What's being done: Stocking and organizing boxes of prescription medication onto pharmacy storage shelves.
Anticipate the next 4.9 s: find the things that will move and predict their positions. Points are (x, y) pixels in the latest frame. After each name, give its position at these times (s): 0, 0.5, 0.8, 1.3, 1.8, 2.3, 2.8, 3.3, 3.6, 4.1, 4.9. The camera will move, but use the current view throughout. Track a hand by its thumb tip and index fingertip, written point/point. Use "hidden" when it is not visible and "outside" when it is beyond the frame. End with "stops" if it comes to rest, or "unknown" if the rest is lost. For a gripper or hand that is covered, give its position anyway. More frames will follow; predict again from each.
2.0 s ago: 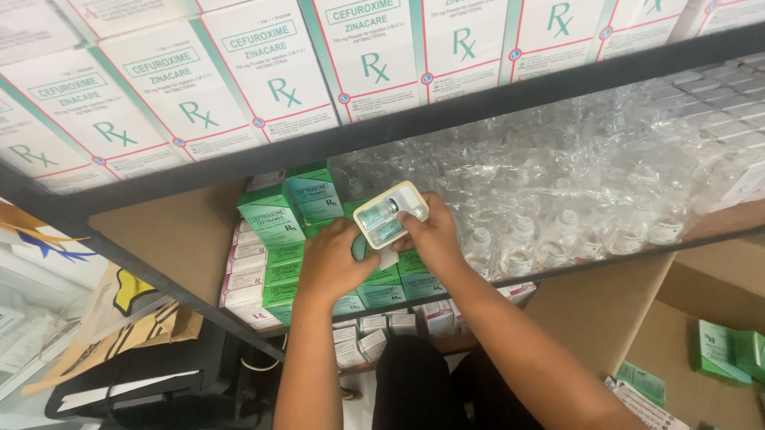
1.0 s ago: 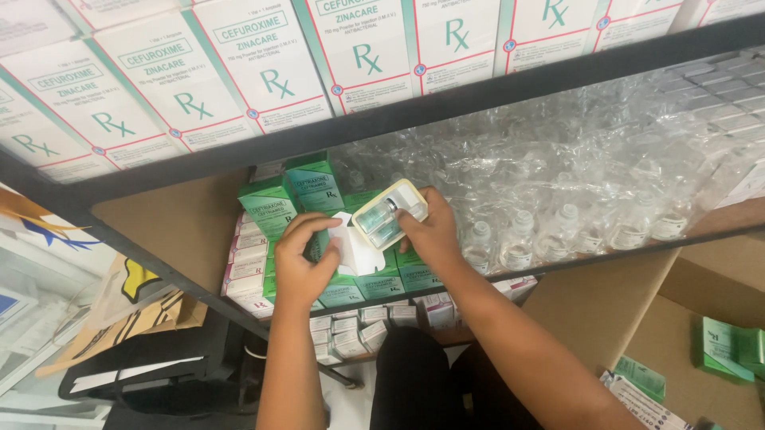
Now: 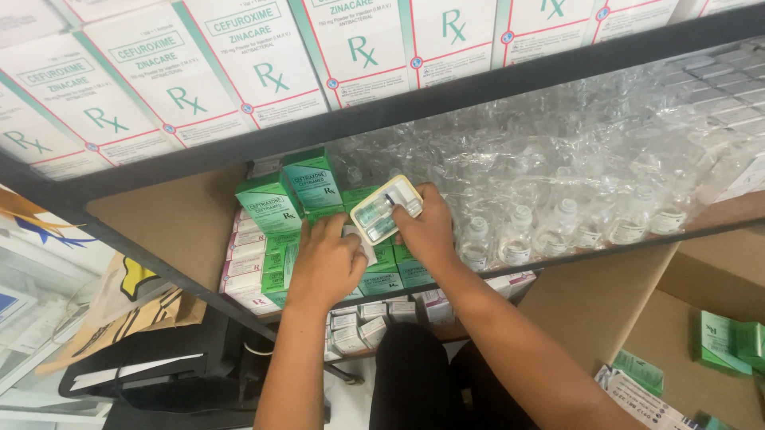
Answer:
white plastic tray with vial and ampoule: (386, 210) (386, 209) (386, 209) (386, 211) (384, 212) (378, 217) (369, 228) (366, 232) hidden hidden hidden
left hand: (359, 250)/(354, 247) (362, 252)/(347, 255) (359, 252)/(349, 256) (362, 258)/(356, 237) (376, 254)/(364, 219) (377, 255)/(363, 217) (377, 254)/(362, 220) (372, 254)/(362, 218) (379, 261)/(365, 220) (371, 249)/(356, 212) (378, 258)/(361, 205)
right hand: (397, 207)/(405, 199) (397, 206)/(405, 200) (397, 205)/(406, 199) (395, 209)/(404, 202) (393, 209)/(404, 202) (385, 217)/(399, 206) (391, 215)/(389, 205) (382, 240)/(363, 234) (385, 236)/(371, 215) (379, 242)/(368, 227) (377, 246)/(362, 235)

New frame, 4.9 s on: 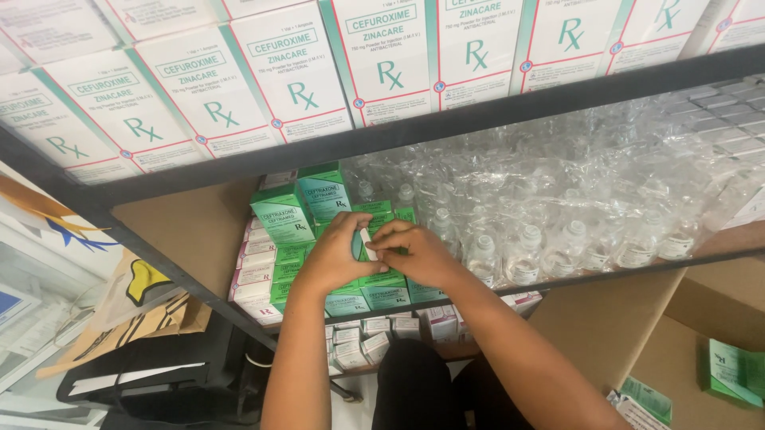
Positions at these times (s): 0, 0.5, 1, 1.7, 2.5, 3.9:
green ceftriaxone carton: (362, 246) (363, 248) (352, 251) (355, 249) (360, 252) (346, 201)
green ceftriaxone carton: (282, 216) (282, 216) (282, 216) (282, 216) (282, 216) (303, 211)
left hand: (385, 270)/(370, 217) (382, 276)/(367, 218) (375, 280)/(345, 232) (381, 278)/(349, 231) (379, 282)/(353, 230) (314, 229)/(282, 217)
right hand: (383, 258)/(369, 247) (381, 260)/(372, 248) (379, 260)/(366, 249) (381, 262)/(369, 250) (380, 262)/(373, 248) (367, 219)/(370, 203)

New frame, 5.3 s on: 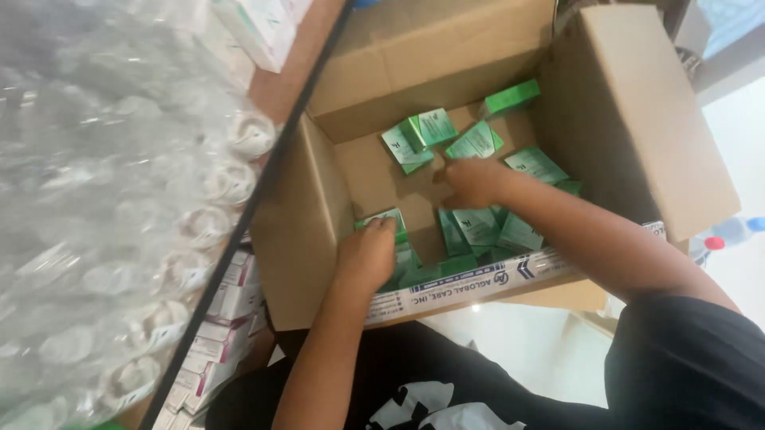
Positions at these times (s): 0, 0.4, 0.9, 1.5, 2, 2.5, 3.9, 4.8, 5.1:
green ceftriaxone carton: (382, 227) (381, 230) (403, 210) (396, 263) (355, 240) (366, 234) (361, 231) stops
left hand: (390, 242)/(391, 232) (380, 265)/(382, 263) (396, 237)/(370, 208) (390, 280)/(366, 233) (380, 250)/(317, 209) (387, 249)/(358, 218) (400, 237)/(334, 216) (397, 235)/(334, 217) (386, 237)/(331, 210)
right hand: (447, 209)/(436, 188) (407, 252)/(381, 203) (421, 234)/(426, 198) (427, 305)/(421, 238) (386, 289)/(389, 234) (370, 221)/(364, 213) (361, 223)/(356, 211) (372, 222)/(370, 218) (367, 199)/(350, 191)

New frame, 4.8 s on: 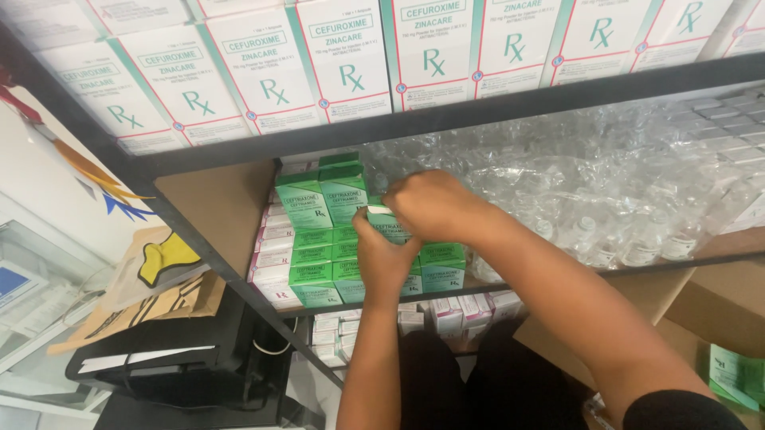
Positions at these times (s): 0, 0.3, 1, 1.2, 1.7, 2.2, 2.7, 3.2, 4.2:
green ceftriaxone carton: (387, 223) (389, 220) (388, 240) (394, 237) (394, 236) (391, 238) (387, 237) (382, 237) (377, 240)
left hand: (427, 228)/(365, 207) (417, 229)/(366, 200) (387, 270)/(402, 215) (391, 268)/(406, 211) (394, 267)/(407, 211) (394, 269)/(404, 212) (391, 271)/(405, 214) (384, 269)/(398, 213) (381, 270)/(388, 214)
right hand: (406, 213)/(404, 210) (404, 190)/(387, 181) (415, 242)/(407, 241) (413, 236)/(403, 237) (410, 235)/(406, 238) (410, 232)/(408, 238) (411, 233)/(408, 240) (415, 232)/(412, 241) (408, 240)/(406, 236)

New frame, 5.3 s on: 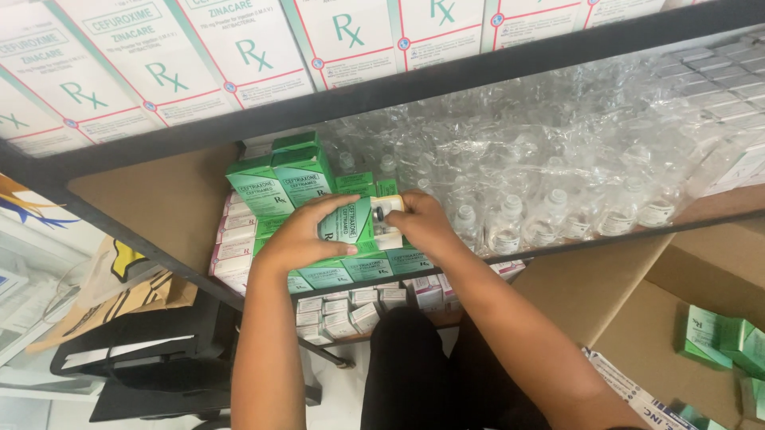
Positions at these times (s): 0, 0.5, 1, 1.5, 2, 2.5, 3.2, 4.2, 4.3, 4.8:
green ceftriaxone carton: (347, 226) (348, 224) (323, 232) (308, 216) (292, 177) (347, 194) (308, 208) (287, 241) stops
white plastic medicine tray: (386, 215) (384, 213) (379, 214) (382, 208) (376, 211) (369, 219) (372, 222) (386, 205) (385, 200) (374, 202)
small white printed slip: hidden hidden hidden hidden hidden (366, 199) (369, 187) (393, 194) (390, 188) (364, 180)
left hand: (353, 254)/(358, 198) (353, 254)/(350, 196) (331, 263)/(333, 205) (303, 251)/(302, 195) (338, 190)/(340, 179) (316, 196)/(348, 168) (309, 243)/(298, 184) (395, 227)/(371, 201) (399, 218)/(368, 195) (376, 204)/(371, 184)
right hand: (389, 218)/(384, 212) (387, 216)/(385, 214) (391, 208)/(387, 209) (399, 203)/(404, 191) (391, 202)/(391, 190) (384, 203)/(385, 188) (383, 195)/(386, 194) (398, 208)/(403, 201) (400, 203)/(404, 193) (387, 194)/(378, 177)

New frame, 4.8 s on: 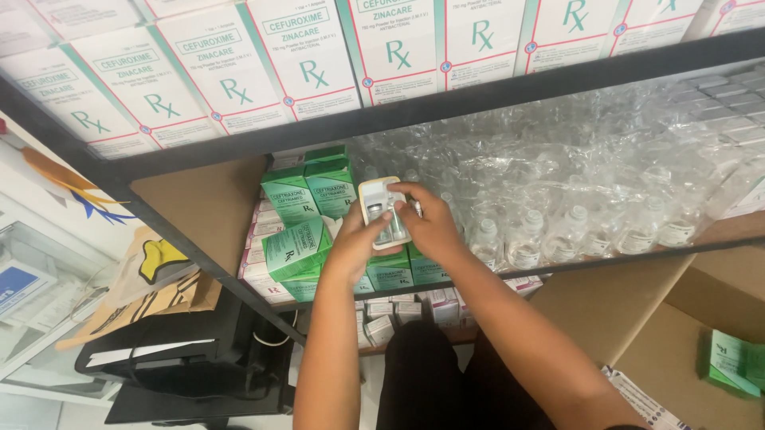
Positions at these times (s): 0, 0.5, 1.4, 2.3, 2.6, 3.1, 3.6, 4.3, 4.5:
small glass vial: (379, 220) (386, 224) (394, 218) (401, 215) (403, 215) (407, 220) (409, 220) (406, 213) (406, 214)
left hand: (387, 214)/(383, 195) (370, 202)/(385, 194) (378, 200)/(390, 199) (403, 237)/(381, 188) (403, 236)/(380, 188) (405, 242)/(390, 190) (406, 241)/(392, 191) stops
right hand: (399, 205)/(390, 188) (386, 216)/(382, 200) (397, 214)/(395, 200) (411, 205)/(399, 193) (412, 204)/(399, 197) (404, 211)/(403, 198) (402, 209)/(414, 201) (412, 200)/(402, 187) (414, 199)/(402, 190)

